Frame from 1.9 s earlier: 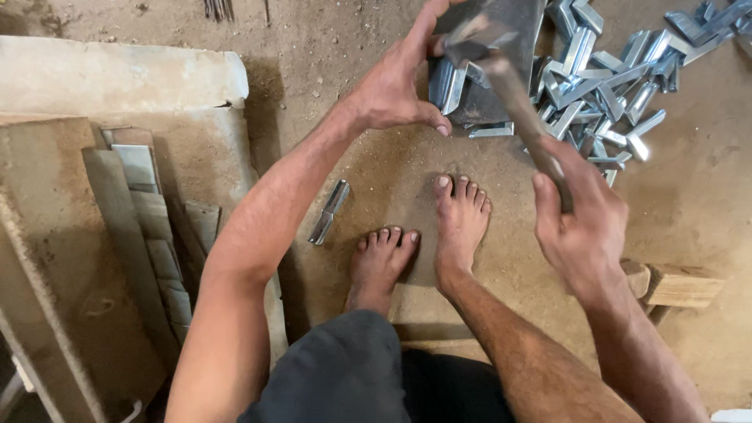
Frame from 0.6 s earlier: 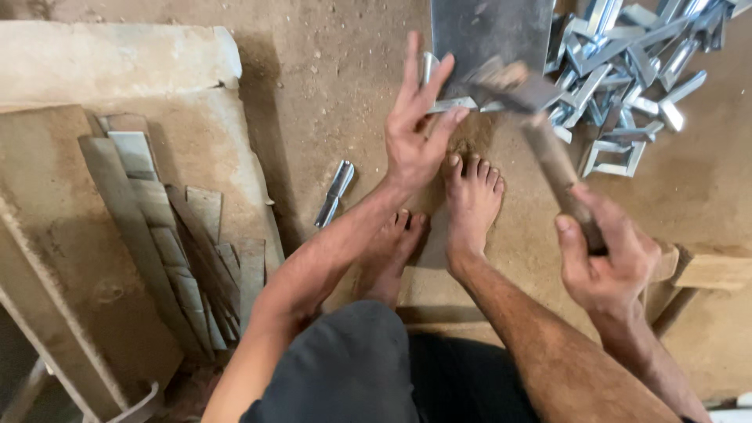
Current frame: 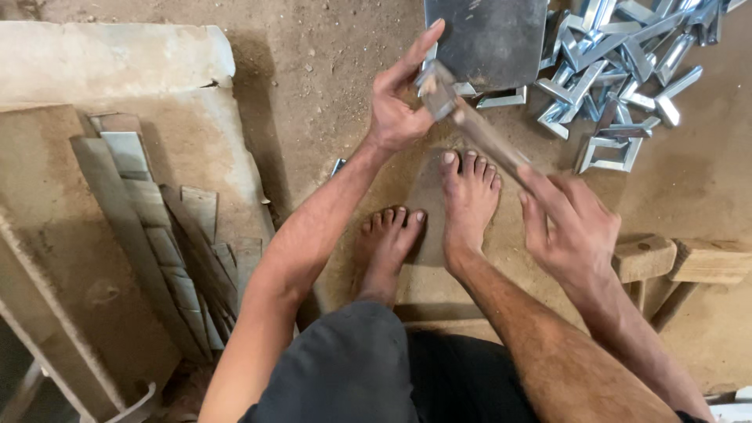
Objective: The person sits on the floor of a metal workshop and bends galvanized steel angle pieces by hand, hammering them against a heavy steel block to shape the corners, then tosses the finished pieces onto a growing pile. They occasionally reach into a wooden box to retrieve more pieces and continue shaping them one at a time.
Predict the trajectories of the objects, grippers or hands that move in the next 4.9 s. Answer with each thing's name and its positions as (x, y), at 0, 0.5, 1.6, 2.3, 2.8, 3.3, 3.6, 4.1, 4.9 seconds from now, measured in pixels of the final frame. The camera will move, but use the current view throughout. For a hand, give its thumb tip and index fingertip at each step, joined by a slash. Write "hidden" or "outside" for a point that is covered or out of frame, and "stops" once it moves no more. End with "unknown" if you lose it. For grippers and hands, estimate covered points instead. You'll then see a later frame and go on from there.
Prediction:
steel hammer with wooden handle: (477, 129) (498, 194) (500, 190) (500, 190) (523, 189) (480, 121) (491, 119) (479, 122) (476, 129)
galvanized steel angle piece: (338, 167) hidden (486, 154) (497, 193) (440, 85) (423, 83) (420, 86) (418, 60) (421, 60)
left hand: (453, 92)/(439, 14) (444, 132)/(423, 61) (488, 145)/(496, 133) (473, 224)/(487, 155) (444, 107)/(426, 27) (445, 107)/(429, 23) (444, 107)/(432, 25) stops
right hand: (531, 202)/(536, 178) (519, 238)/(532, 222) (476, 190)/(488, 175) (491, 214)/(478, 211) (538, 240)/(552, 222) (515, 185)/(532, 156) (523, 190)/(535, 159) (528, 185)/(536, 160) (534, 187)/(544, 161)

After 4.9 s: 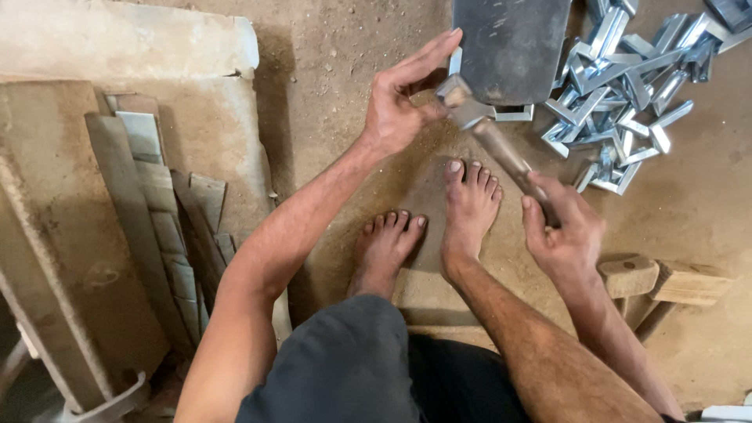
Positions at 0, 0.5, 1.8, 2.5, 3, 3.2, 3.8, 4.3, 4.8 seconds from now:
steel hammer with wooden handle: (493, 141) (552, 135) (598, 136) (571, 80) (533, 136) (561, 116) (584, 131) (544, 123) (590, 77)
galvanized steel angle piece: (455, 71) (457, 94) (472, 98) (484, 59) (487, 56) (478, 59) (492, 51) (480, 58) (486, 57)
left hand: (452, 115)/(455, 41) (455, 118)/(451, 38) (482, 148)/(481, 58) (473, 129)/outside (458, 127)/outside (462, 129)/outside (495, 124)/outside (469, 129)/outside (464, 122)/outside
right hand: (537, 201)/(548, 177) (562, 203)/(582, 177) (618, 235)/(650, 194) (578, 167)/(599, 135) (553, 195)/(571, 175) (575, 185)/(596, 173) (593, 182)/(614, 173) (555, 180)/(574, 162) (583, 170)/(611, 141)

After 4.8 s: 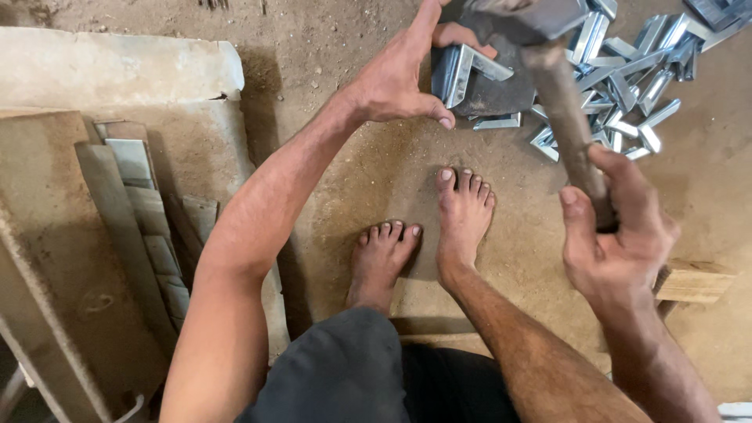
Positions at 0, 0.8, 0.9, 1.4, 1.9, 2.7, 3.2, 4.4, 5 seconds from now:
steel hammer with wooden handle: (558, 88) (577, 94) (578, 116) (479, 159) (529, 143) (496, 169) (517, 147) (531, 245) hidden
galvanized steel angle piece: (465, 68) (449, 67) (398, 74) (435, 84) (424, 103) (433, 95) (433, 102) hidden hidden
left hand: (449, 132)/outside (446, 133)/(449, 23) (437, 128)/(419, 66) (447, 115)/(423, 49) (436, 131)/(423, 84) (453, 119)/(442, 59) (444, 121)/(417, 53) (453, 177)/(465, 153) (366, 214)/(366, 180)
right hand: (567, 175)/(593, 146) (580, 181)/(600, 145) (579, 197)/(604, 162) (529, 222)/(534, 195) (552, 210)/(561, 185) (533, 229)/(542, 206) (542, 217)/(554, 188) (539, 279)/(556, 272) (511, 222)/(523, 204)

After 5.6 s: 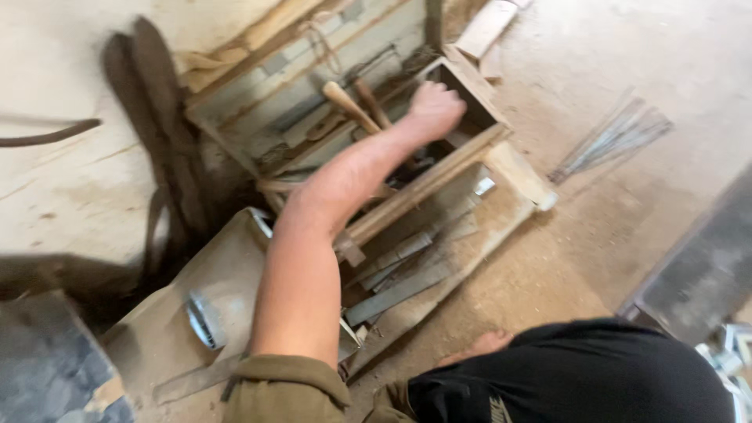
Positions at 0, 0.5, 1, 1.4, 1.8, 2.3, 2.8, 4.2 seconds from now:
small steel stake anvil: hidden hidden (436, 140) (595, 212) outside outside outside outside
left hand: (461, 114)/(460, 115) (447, 130)/(450, 120) (426, 120)/(418, 122) (554, 175)/(545, 177) outside (700, 352)/(705, 346) (712, 352)/(701, 344) outside
right hand: (541, 372)/(555, 359) (551, 390)/(570, 378) (542, 360)/(562, 346) outside/(697, 417) outside outside outside/(634, 399) outside

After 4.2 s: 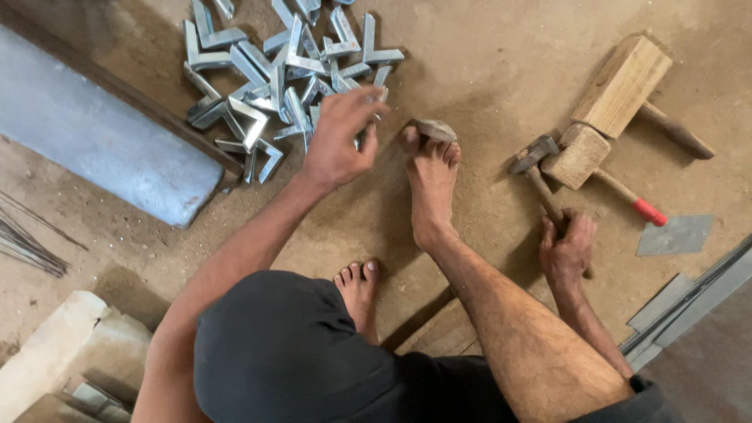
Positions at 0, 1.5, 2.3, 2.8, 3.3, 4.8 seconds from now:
steel hammer with wooden handle: (544, 190) (507, 182) (653, 209) (536, 205) (588, 174) (537, 176)
galvanized steel angle piece: (374, 103) (453, 134) (449, 142) (450, 138) (460, 135) (508, 111)
left hand: (372, 131)/(382, 110) (459, 151)/(472, 113) (476, 156)/(473, 145) (469, 157)/(484, 124) (470, 144)/(477, 120) (467, 150)/(475, 128)
right hand: (544, 216)/(560, 210) (544, 229)/(554, 213) (601, 260)/(582, 241) (541, 225)/(560, 221) (562, 226)/(555, 232) (551, 220)/(561, 207)

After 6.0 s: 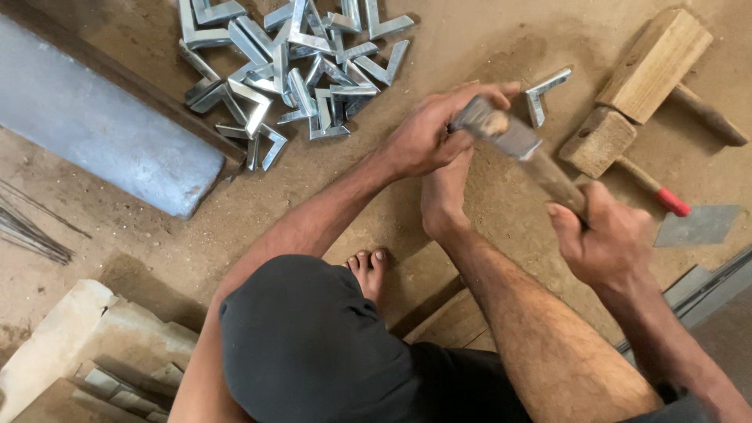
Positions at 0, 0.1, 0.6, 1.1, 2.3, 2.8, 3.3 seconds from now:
steel hammer with wooden handle: (531, 159) (562, 167) (541, 150) (646, 175) (592, 211) (538, 155) (698, 303)
galvanized steel angle piece: (461, 121) (469, 118) (468, 120) (564, 68) stops
galvanized steel angle piece: (381, 25) (381, 25) (381, 25) (394, 26) (467, 118) (465, 119) (472, 121)
left hand: (482, 132)/(502, 104) (483, 133)/(506, 100) (498, 138)/(520, 77) (377, 47)/(414, 31) (477, 131)/(491, 95) (474, 130)/(492, 85) (500, 131)/(501, 112)
right hand: (565, 221)/(582, 216) (571, 216)/(596, 205) (554, 208)/(570, 203) (608, 221)/(582, 228) (561, 214)/(583, 206) (557, 199)/(570, 199) (609, 256)/(608, 241)

